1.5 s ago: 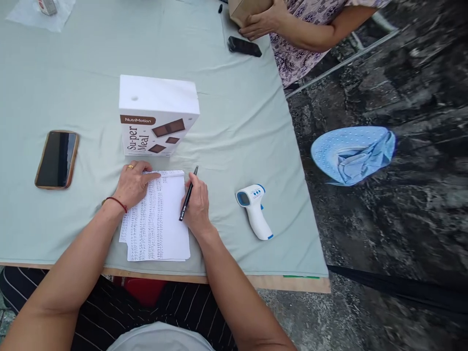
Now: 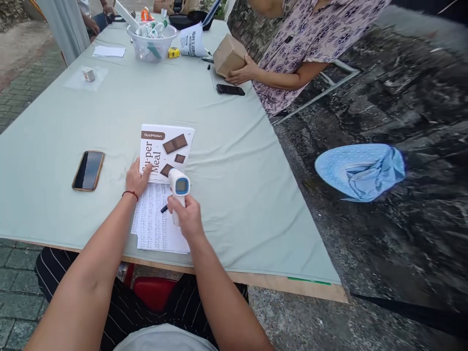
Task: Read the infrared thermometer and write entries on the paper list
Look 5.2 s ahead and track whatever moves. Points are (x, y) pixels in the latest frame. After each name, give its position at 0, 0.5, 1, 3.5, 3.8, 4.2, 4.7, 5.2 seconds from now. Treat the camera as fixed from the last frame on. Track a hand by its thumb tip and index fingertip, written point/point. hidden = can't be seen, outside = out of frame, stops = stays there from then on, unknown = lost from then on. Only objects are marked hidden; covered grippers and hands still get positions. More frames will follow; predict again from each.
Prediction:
white and blue infrared thermometer: (178, 189) (174, 185) (173, 185) (242, 217) stops
black pen: (165, 208) (165, 208) (165, 208) (165, 208) (176, 198) (219, 200) (208, 193) (206, 195)
handwritten paper list sheets: (159, 219) (159, 219) (159, 219) (159, 219) (159, 219) (169, 218) stops
right hand: (169, 195)/(172, 198) (163, 188)/(164, 191) (162, 188)/(164, 190) (186, 213)/(178, 189) (189, 196)/(183, 195) (204, 189)/(205, 186) (187, 189)/(188, 189) (184, 192)/(184, 191)

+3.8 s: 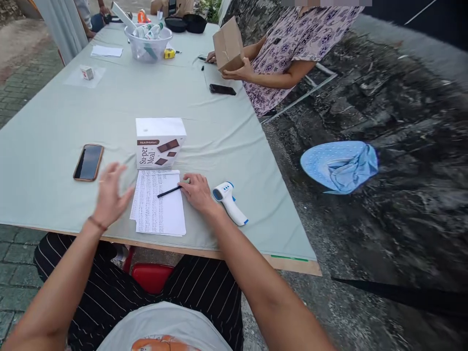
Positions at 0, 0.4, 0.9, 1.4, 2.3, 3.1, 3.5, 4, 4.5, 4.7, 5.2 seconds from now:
black pen: (171, 190) (210, 189) (200, 184) (198, 185) (189, 187) stops
handwritten paper list sheets: (159, 202) (165, 208) (165, 209) stops
right hand: (183, 188)/(178, 187) (197, 179)/(198, 177) (181, 180)/(182, 181) (178, 183)/(179, 182) (173, 186)/(174, 188) stops

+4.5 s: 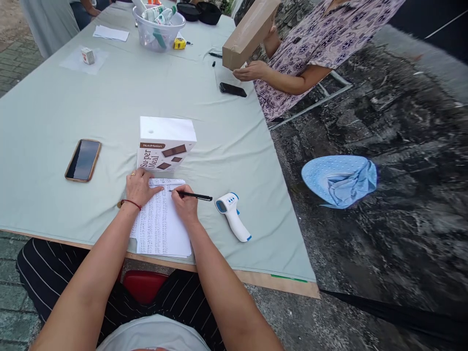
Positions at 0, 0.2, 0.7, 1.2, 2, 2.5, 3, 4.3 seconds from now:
white and blue infrared thermometer: (233, 215) (233, 215) (233, 215) (233, 215) (233, 215) (233, 215) (226, 207) (177, 161)
black pen: (191, 195) (192, 195) (192, 194) (194, 195) (192, 205) (164, 207) stops
left hand: (161, 187)/(153, 179) (161, 187)/(153, 179) (161, 188)/(153, 179) (162, 187)/(153, 179) (159, 188)/(151, 179) (153, 182)/(148, 178) unknown
right hand: (175, 191)/(175, 194) (175, 192)/(175, 194) (175, 191)/(176, 193) (177, 191)/(177, 194) (185, 192)/(180, 187) (180, 206)/(176, 199) (218, 209)/(228, 201) (165, 162)/(165, 165)

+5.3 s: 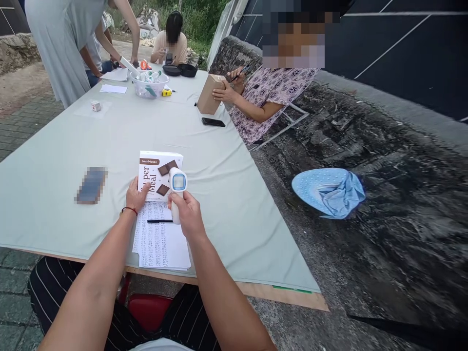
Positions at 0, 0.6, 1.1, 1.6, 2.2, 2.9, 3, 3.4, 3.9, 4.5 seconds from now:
white and blue infrared thermometer: (178, 189) (229, 228) (242, 238) (223, 223) (230, 231) stops
black pen: (163, 221) (163, 221) (163, 221) (163, 221) (174, 218) (187, 211) stops
white Super Meal box: (159, 176) (157, 175) (157, 172) (156, 169) (155, 164) stops
right hand: (171, 193)/(170, 199) (217, 240)/(207, 235) (228, 246)/(215, 239) (219, 229)/(227, 219) (187, 221)/(184, 222) (172, 211)/(172, 211) stops

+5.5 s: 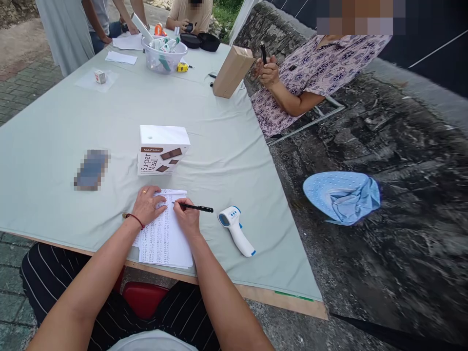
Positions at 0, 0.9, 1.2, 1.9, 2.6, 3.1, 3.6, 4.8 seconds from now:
white and blue infrared thermometer: (236, 229) (236, 229) (236, 229) (236, 229) (201, 189) (175, 173) (177, 173) (214, 208)
black pen: (193, 207) (193, 207) (196, 208) (179, 214) stops
white Super Meal box: (162, 150) (162, 150) (162, 150) (160, 150) (161, 165) stops
left hand: (165, 206)/(165, 203) (164, 206)/(165, 203) (164, 206)/(165, 202) (146, 175)/(129, 158) (148, 173)/(145, 167) stops
right hand: (176, 204)/(175, 205) (178, 204)/(176, 205) (179, 203)/(178, 204) (209, 216)/(215, 202) (195, 193)/(192, 198) (169, 176)/(169, 183) (170, 175)/(169, 184) (203, 221)/(199, 218)

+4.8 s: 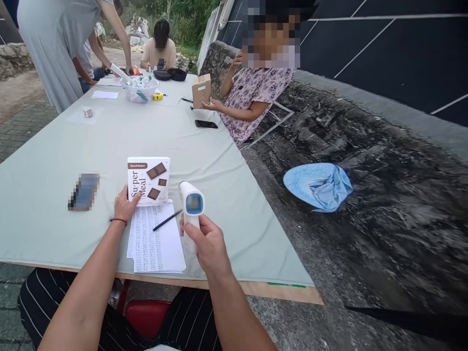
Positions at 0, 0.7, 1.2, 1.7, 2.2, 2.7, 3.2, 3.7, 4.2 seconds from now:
white and blue infrared thermometer: (191, 211) (208, 219) (221, 231) stops
black pen: (168, 219) (168, 219) (168, 219) (173, 217) (178, 216) stops
white Super Meal box: (148, 180) (138, 169) (141, 170) stops
left hand: (140, 192)/(136, 187) (136, 189)/(127, 179) (131, 189)/(120, 181) (141, 207)/(144, 201) (148, 212)/(145, 202) stops
right hand: (183, 223)/(182, 222) (204, 229)/(208, 219) (194, 222)/(190, 215) (182, 215)/(178, 215) (168, 216)/(168, 216) stops

